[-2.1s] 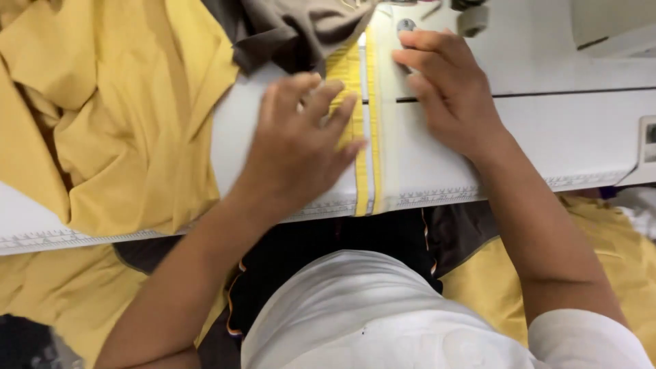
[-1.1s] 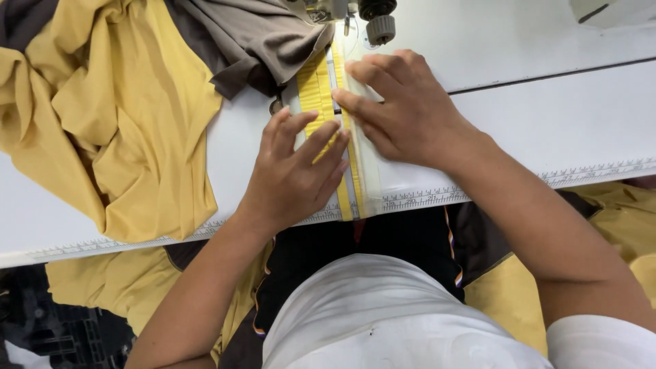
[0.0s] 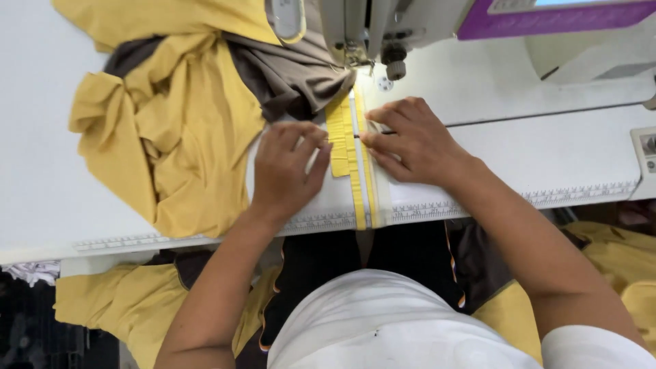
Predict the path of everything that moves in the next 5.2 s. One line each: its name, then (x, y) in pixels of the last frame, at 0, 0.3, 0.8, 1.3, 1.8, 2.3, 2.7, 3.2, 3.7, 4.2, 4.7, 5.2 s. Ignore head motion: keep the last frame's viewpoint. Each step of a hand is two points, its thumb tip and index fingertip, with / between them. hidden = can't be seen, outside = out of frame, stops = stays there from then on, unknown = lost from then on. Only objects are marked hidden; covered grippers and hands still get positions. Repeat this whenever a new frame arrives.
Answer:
yellow and brown shirt with logo: (220, 92) (224, 90) (266, 120) (317, 146) (321, 149) (318, 152) (316, 153) (321, 164) (326, 172) (322, 166) (322, 151) (322, 157)
left hand: (331, 147)/(327, 135) (316, 144)/(313, 144) (300, 154)/(291, 115) (329, 111)/(301, 57) (343, 86)/(330, 92) (334, 85)/(323, 93) (341, 90)/(327, 92) (340, 98)/(343, 99) (356, 131)/(354, 100) (351, 119)/(359, 92) (343, 103)/(356, 84) (340, 118)/(352, 100)
right hand: (370, 150)/(367, 140) (370, 131)/(357, 115) (413, 114)/(412, 96) (420, 99)/(433, 66) (370, 96)/(367, 80) (365, 94)/(369, 102) (368, 97)/(371, 102) (363, 88)/(378, 97) (366, 97)/(369, 98) (393, 98)/(393, 92) (382, 112)/(369, 89) (368, 112)/(354, 89)

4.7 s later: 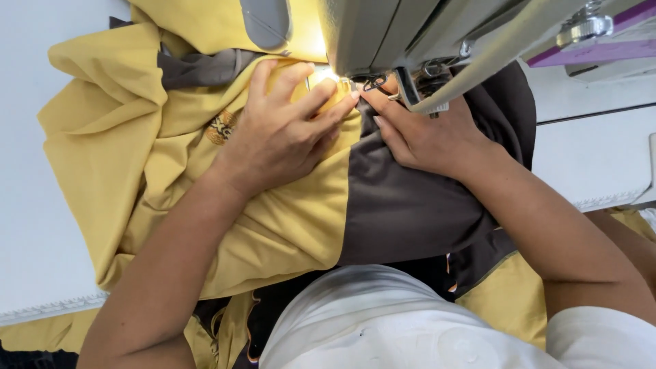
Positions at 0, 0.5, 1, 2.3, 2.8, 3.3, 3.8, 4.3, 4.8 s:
yellow and brown shirt with logo: (313, 184) (315, 195) (318, 186) (322, 183) (325, 186) (328, 180) (324, 180) (325, 173) (319, 134)
left hand: (338, 120)/(354, 96) (333, 139)/(349, 117) (355, 100)/(338, 96) (329, 95)/(346, 88) (345, 115)/(354, 95) (346, 109)/(356, 92) (339, 105)/(352, 89) (344, 102)/(356, 86) (353, 208)/(354, 171)
right hand: (382, 120)/(365, 90) (366, 125)/(349, 95) (388, 109)/(382, 76) (380, 115)/(363, 90) (400, 105)/(399, 88) (380, 117)/(368, 85) (383, 118)/(374, 87) (380, 112)/(378, 89) (416, 186)/(410, 138)

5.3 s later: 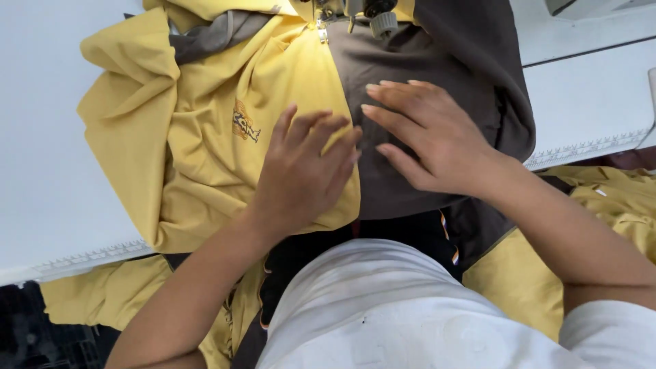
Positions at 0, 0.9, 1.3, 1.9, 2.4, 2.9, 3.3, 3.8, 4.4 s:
yellow and brown shirt with logo: (308, 103) (314, 92) (322, 111) (328, 126) (333, 81) (327, 152) (332, 132) (308, 127) (291, 123)
left hand: (356, 157)/(356, 135) (346, 125)/(355, 95) (343, 152)/(312, 88) (219, 219)/(156, 189) outside/(14, 155) (35, 226)/(59, 203) (312, 152)/(301, 123) (349, 119)/(343, 89) (129, 78)/(120, 79)
right hand: (384, 150)/(370, 114) (374, 166)/(357, 126) (382, 154)/(366, 93) (433, 242)/(426, 230) unknown

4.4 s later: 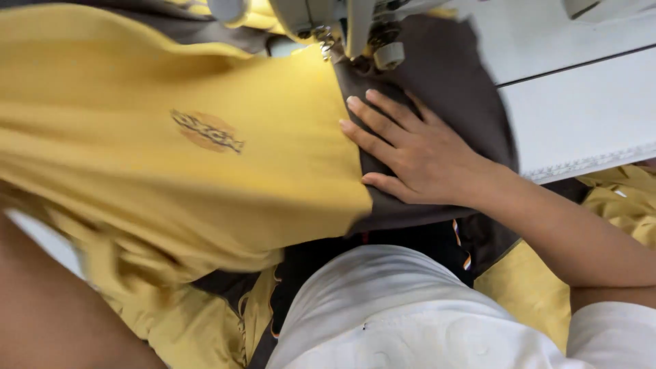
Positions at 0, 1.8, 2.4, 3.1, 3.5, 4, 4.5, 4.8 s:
yellow and brown shirt with logo: (292, 144) (294, 143) (298, 144) (297, 145) (302, 144) (304, 140) (303, 156) (299, 147)
left hand: (125, 114)/(117, 114) (48, 65)/(36, 66) (391, 213)/(378, 188) (353, 158)/(352, 109) (348, 163)/(349, 119) (345, 159)/(344, 114) (336, 123)/(336, 80) (344, 203)/(339, 146)
right hand: (364, 176)/(345, 124) (403, 128)/(418, 58) (392, 190)/(367, 139) (379, 168)/(360, 134) (392, 156)/(372, 113) (395, 155)/(375, 109) (383, 120)/(392, 95) (366, 185)/(349, 138)

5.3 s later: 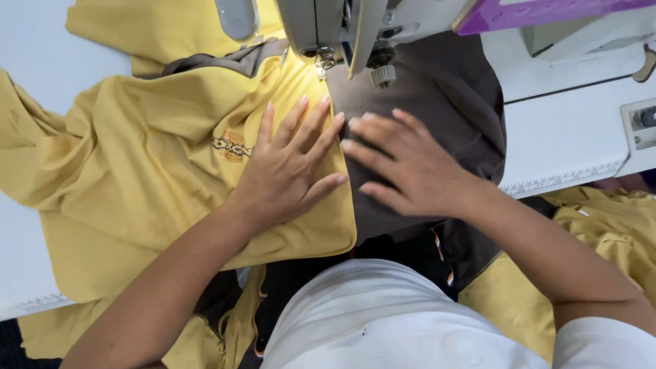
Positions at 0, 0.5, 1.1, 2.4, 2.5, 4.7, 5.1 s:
yellow and brown shirt with logo: (287, 149) (285, 151) (285, 157) (282, 161) (281, 162) (283, 155) (291, 153)
left hand: (347, 176)/(343, 117) (327, 139)/(311, 96) (329, 140)/(315, 102) (302, 77)/(300, 47) (296, 75)/(296, 63) unknown
right hand: (363, 190)/(348, 151) (354, 164)/(343, 119) (351, 168)/(342, 119) (361, 165)/(338, 130) (362, 164)/(338, 130) (348, 170)/(333, 122) (348, 169)/(333, 121)

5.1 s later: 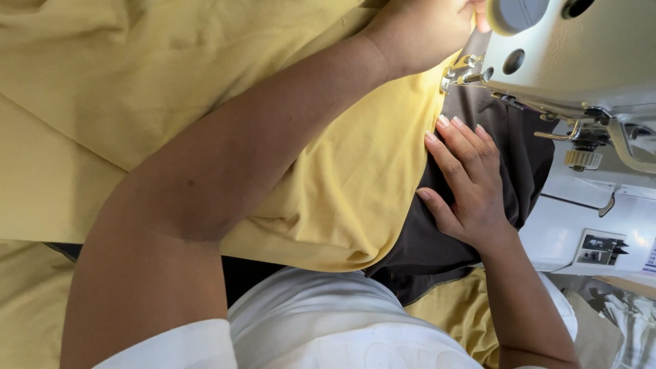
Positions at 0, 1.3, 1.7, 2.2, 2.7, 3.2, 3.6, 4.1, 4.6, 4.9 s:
yellow and brown shirt with logo: (343, 138) (341, 142) (402, 128) (395, 125) (397, 122) (397, 122) (396, 123) (396, 118) (383, 116) (397, 117)
left hand: (463, 27)/(483, 16) (434, 23)/(420, 31) (434, 161)/(438, 142) (409, 189)/(438, 142) (425, 187)/(442, 136) (421, 167)/(449, 116) (429, 155)/(449, 107) (418, 167)/(450, 112) (434, 132)/(453, 89) (450, 145)/(465, 106)
right hand: (415, 194)/(425, 137) (454, 207)/(467, 160) (497, 179)/(514, 138) (431, 202)/(452, 152) (442, 207)/(457, 154) (445, 208)/(457, 154) (438, 202)/(450, 150) (437, 203)/(448, 149) (435, 172)/(449, 131) (428, 182)/(454, 132)

